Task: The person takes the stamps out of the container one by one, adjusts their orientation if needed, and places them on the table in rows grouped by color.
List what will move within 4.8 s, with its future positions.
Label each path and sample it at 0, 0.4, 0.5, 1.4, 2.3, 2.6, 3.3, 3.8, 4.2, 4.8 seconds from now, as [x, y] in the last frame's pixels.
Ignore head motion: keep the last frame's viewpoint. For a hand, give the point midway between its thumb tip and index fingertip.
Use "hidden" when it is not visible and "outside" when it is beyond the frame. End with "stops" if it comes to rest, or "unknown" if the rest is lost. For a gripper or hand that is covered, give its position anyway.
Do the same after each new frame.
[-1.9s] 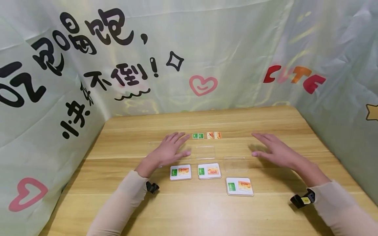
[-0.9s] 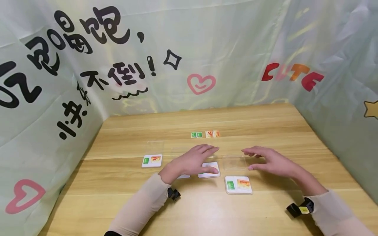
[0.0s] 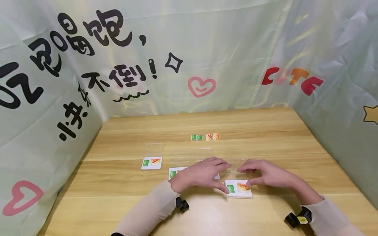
left hand: [234, 179] [237, 187] stops
right hand: [245, 179] [244, 185] [244, 185] [242, 189] [244, 188] [244, 188] [244, 187] [243, 184] [244, 183] [245, 178]

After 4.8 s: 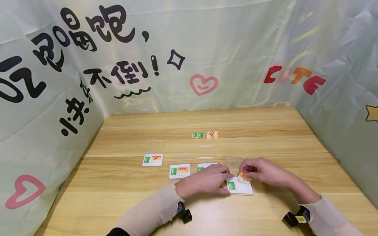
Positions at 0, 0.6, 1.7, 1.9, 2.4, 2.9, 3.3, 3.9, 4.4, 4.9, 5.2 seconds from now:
orange and cream stamp: [244, 178] [243, 172] [239, 150] [237, 146] [233, 140] [231, 136] [229, 134] [227, 132] [226, 133] stops
right hand: [246, 176] [246, 169] [242, 148] [240, 143] [236, 137] [233, 133] [233, 131] [231, 129] [230, 129] stops

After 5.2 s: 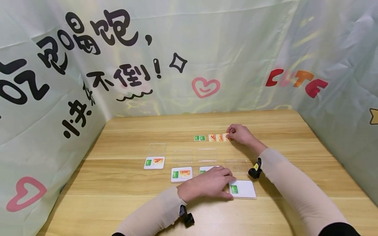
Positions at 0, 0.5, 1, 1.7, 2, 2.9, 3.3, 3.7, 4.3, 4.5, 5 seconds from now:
right hand: [230, 135] [231, 135] [230, 135] [232, 133] [232, 134] [237, 140] [239, 148] [241, 158] [243, 173] [245, 179] [246, 189]

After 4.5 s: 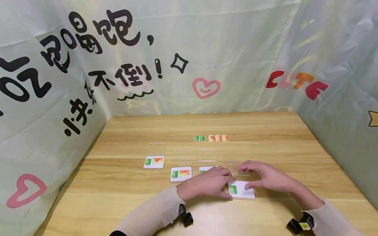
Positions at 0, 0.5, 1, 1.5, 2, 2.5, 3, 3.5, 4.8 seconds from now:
right hand: [244, 180] [245, 190] [246, 194] stops

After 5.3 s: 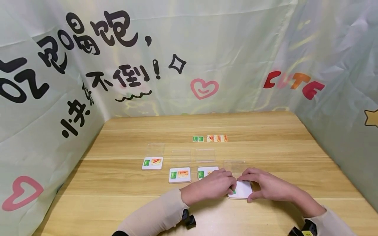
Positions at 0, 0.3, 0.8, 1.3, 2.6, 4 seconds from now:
green stamp: [234, 191] [234, 191] [234, 191] [232, 190] [232, 186] [219, 161]
left hand: [237, 193] [238, 193] [235, 190] [235, 190] [237, 189] [226, 164]

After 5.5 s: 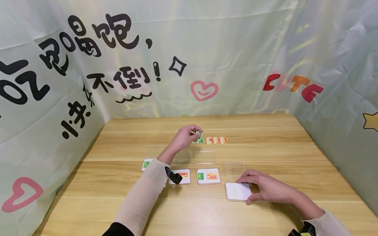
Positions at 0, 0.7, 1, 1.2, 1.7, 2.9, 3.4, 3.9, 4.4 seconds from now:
green stamp: [198, 134] [193, 132] [190, 134] [189, 135] [188, 140] stops
left hand: [205, 135] [198, 131] [195, 133] [194, 134] [192, 137] stops

